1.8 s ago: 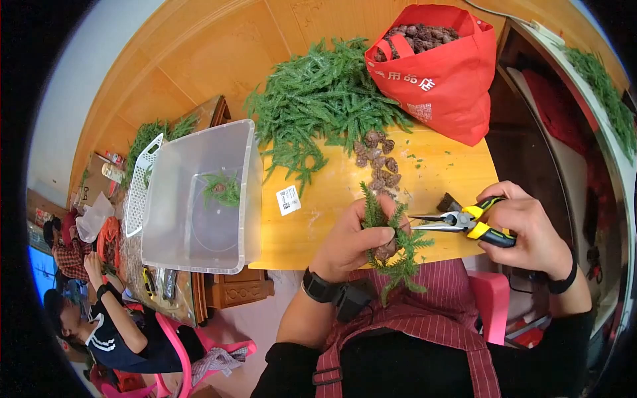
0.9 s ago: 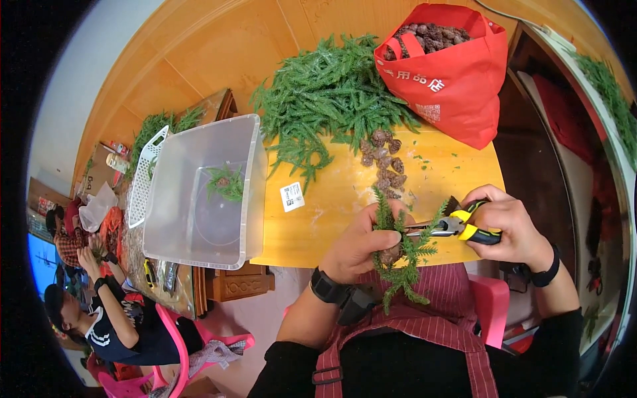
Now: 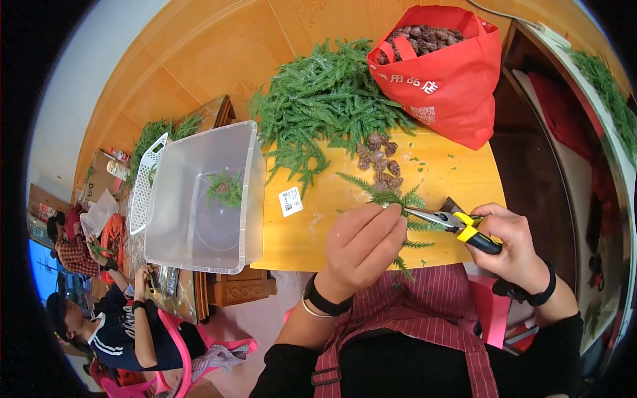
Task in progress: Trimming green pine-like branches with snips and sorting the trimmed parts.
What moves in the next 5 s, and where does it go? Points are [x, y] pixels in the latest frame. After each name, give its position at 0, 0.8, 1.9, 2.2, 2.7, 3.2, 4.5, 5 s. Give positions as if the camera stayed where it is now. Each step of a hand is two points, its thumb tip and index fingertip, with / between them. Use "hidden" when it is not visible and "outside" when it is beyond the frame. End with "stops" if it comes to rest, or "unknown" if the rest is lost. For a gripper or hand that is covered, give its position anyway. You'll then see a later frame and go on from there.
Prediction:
yellow and black needle-nose pliers: [458, 224] [464, 221] [461, 219] [461, 215] [460, 215] [460, 219] [465, 208] [471, 201]
green pine sprig ornament with pine cone: [393, 214] [392, 235] [393, 238] [394, 236] [392, 240] [392, 243] [389, 223] [401, 219]
left hand: [399, 235]/[398, 225] [392, 223]/[383, 212] [387, 231]/[390, 204] [393, 226]/[392, 211] [385, 229]/[387, 218] [387, 232]/[385, 221] [400, 232]/[391, 209] [392, 231]/[385, 190]
right hand: [470, 246]/[483, 242] [485, 253]/[499, 240] [481, 247]/[492, 239] [482, 249]/[495, 237] [483, 243]/[490, 231] [485, 246]/[484, 233] [483, 232]/[492, 224] [480, 236]/[493, 225]

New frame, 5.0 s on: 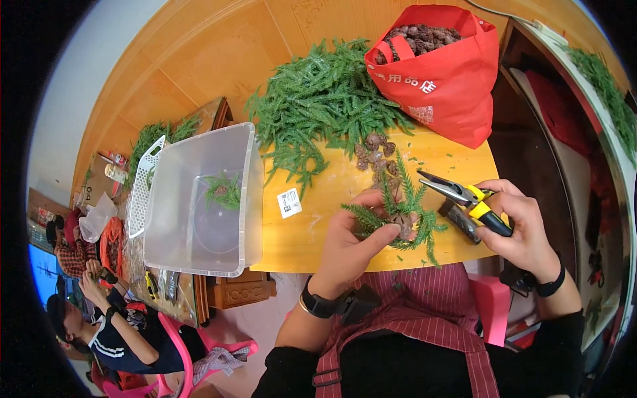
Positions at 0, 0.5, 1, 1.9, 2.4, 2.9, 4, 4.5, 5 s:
yellow and black needle-nose pliers: [471, 200] [470, 203] [458, 213] [460, 222] [456, 221] [462, 228] [467, 216] [459, 240] [480, 187]
green pine sprig ornament with pine cone: [401, 219] [401, 215] [395, 224] [396, 229] [394, 206] [400, 234] [403, 226] [404, 240] [416, 229]
left hand: [392, 231]/[385, 190] [398, 233]/[383, 194] [391, 224]/[387, 203] [394, 229]/[388, 217] [396, 219]/[393, 212] [405, 240]/[409, 198] [412, 236]/[398, 215] [396, 224]/[398, 212] [418, 234]/[420, 219]
right hand: [480, 234]/[493, 223] [478, 237]/[491, 226] [474, 242]/[489, 234] [479, 245]/[493, 234] [472, 244]/[484, 237] [476, 244]/[488, 237] [475, 242]/[488, 235] [474, 259]/[484, 249] [460, 241]/[481, 214]

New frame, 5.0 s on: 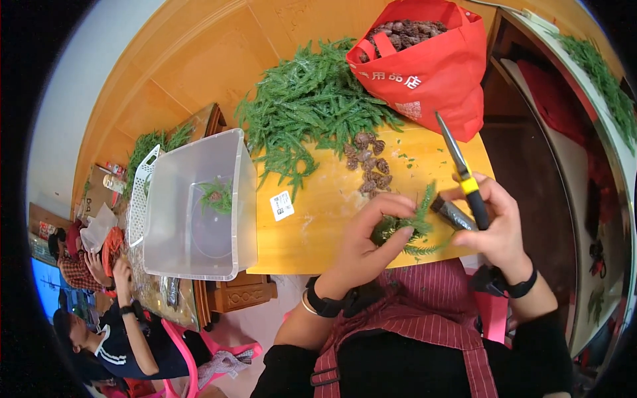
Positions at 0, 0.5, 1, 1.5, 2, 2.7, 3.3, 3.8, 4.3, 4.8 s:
yellow and black needle-nose pliers: [467, 181] [437, 202] [462, 205] [447, 218] [445, 228] [448, 225] [446, 220] [441, 219] [446, 223] [438, 231]
green pine sprig ornament with pine cone: [402, 227] [399, 223] [394, 236] [386, 244] [389, 244] [381, 244] [379, 242] [380, 220] [369, 252] [368, 256]
left hand: [405, 232]/[405, 217] [398, 213]/[397, 201] [401, 228]/[392, 212] [387, 236]/[379, 218] [384, 237]/[377, 216] [380, 232]/[367, 216] [377, 228]/[359, 216] [375, 222]/[367, 212] [377, 232]/[361, 219] [370, 230]/[361, 222]
right hand: [449, 237]/[470, 209] [420, 224]/[439, 214] [444, 228]/[459, 221] [459, 245]/[475, 234] [457, 256]/[474, 247] [459, 251]/[476, 241] [458, 251]/[475, 235] [453, 244]/[471, 238] [460, 256]/[475, 243] [453, 253]/[467, 248]

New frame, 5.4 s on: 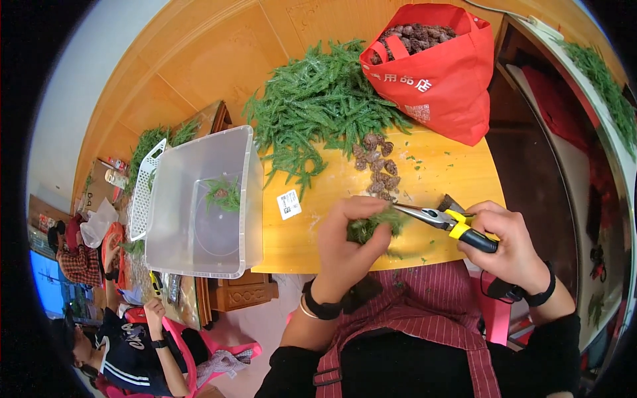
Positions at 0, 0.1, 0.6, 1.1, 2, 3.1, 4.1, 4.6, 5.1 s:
yellow and black needle-nose pliers: [449, 223] [452, 222] [445, 230] [444, 230] [447, 223] [445, 220] [439, 216] [447, 202] [454, 228]
green pine sprig ornament with pine cone: [376, 229] [382, 239] [383, 252] [382, 252] [385, 247] [395, 233] [404, 228] [397, 223] [391, 232]
left hand: [378, 224]/[370, 213] [383, 229]/[367, 211] [388, 228]/[377, 223] [388, 237]/[390, 211] [392, 231]/[384, 217] [395, 226]/[394, 209] [411, 223]/[404, 210] [395, 219]/[388, 206] [389, 230]/[379, 219]
right hand: [465, 246]/[481, 240] [467, 248]/[481, 240] [460, 254]/[472, 246] [458, 252]/[472, 248] [459, 248]/[473, 241] [457, 249]/[473, 243] [450, 242]/[463, 241] [459, 228]/[470, 227] [463, 254]/[483, 248]

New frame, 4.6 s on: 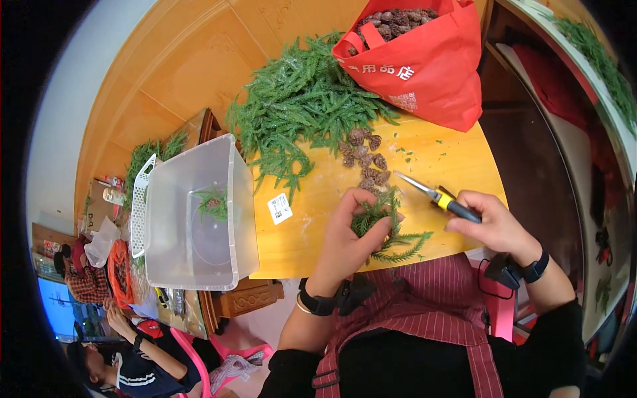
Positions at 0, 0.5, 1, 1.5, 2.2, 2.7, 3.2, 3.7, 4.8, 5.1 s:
yellow and black needle-nose pliers: [438, 197] [445, 226] [449, 236] [450, 239] [455, 275] [468, 285] [491, 230] [461, 225] [453, 214] [448, 212]
green pine sprig ornament with pine cone: [384, 224] [376, 236] [379, 246] [380, 248] [380, 274] [376, 285] [374, 259] [380, 259] [376, 240] [375, 239]
left hand: [382, 220]/[373, 207] [374, 234]/[361, 224] [383, 246]/[372, 245] [385, 247]/[373, 246] [387, 284]/[376, 273] [387, 288]/[382, 260] [390, 260]/[378, 235] [393, 256]/[387, 240] [379, 233]/[377, 217] [378, 234]/[376, 219]
right hand: [452, 223]/[464, 222] [456, 254]/[477, 246] [458, 266]/[470, 249] [460, 268]/[476, 253] [478, 271]/[480, 289] [489, 317]/[467, 325] [496, 265]/[501, 251] [476, 234]/[482, 225] [474, 229]/[487, 222] [468, 229]/[480, 221]

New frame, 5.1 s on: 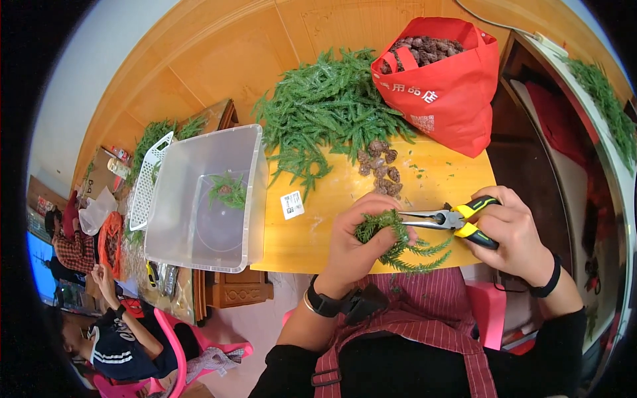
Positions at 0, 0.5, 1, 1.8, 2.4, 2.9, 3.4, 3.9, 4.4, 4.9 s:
yellow and black needle-nose pliers: [456, 220] [455, 223] [465, 219] [463, 233] [460, 227] [477, 215] [489, 206] [419, 182] [410, 179] [411, 180]
green pine sprig ornament with pine cone: [392, 235] [393, 238] [392, 237] [399, 254] [396, 243] [388, 240] [353, 195] [371, 208] [386, 216] [384, 217]
left hand: [397, 230]/[395, 218] [399, 235]/[400, 225] [404, 237]/[396, 218] [415, 259]/[403, 240] [413, 249]/[398, 227] [382, 252]/[369, 225] [338, 195]/[337, 168] [368, 212]/[345, 179] [367, 211]/[363, 190] [394, 238]/[379, 197]
right hand: [472, 237]/[483, 230] [474, 239]/[484, 230] [474, 236]/[483, 227] [474, 242]/[488, 232] [471, 239]/[487, 232] [477, 248]/[478, 232] [481, 238]/[473, 223] [412, 232]/[417, 210] [399, 229]/[414, 216] [400, 228]/[413, 216]

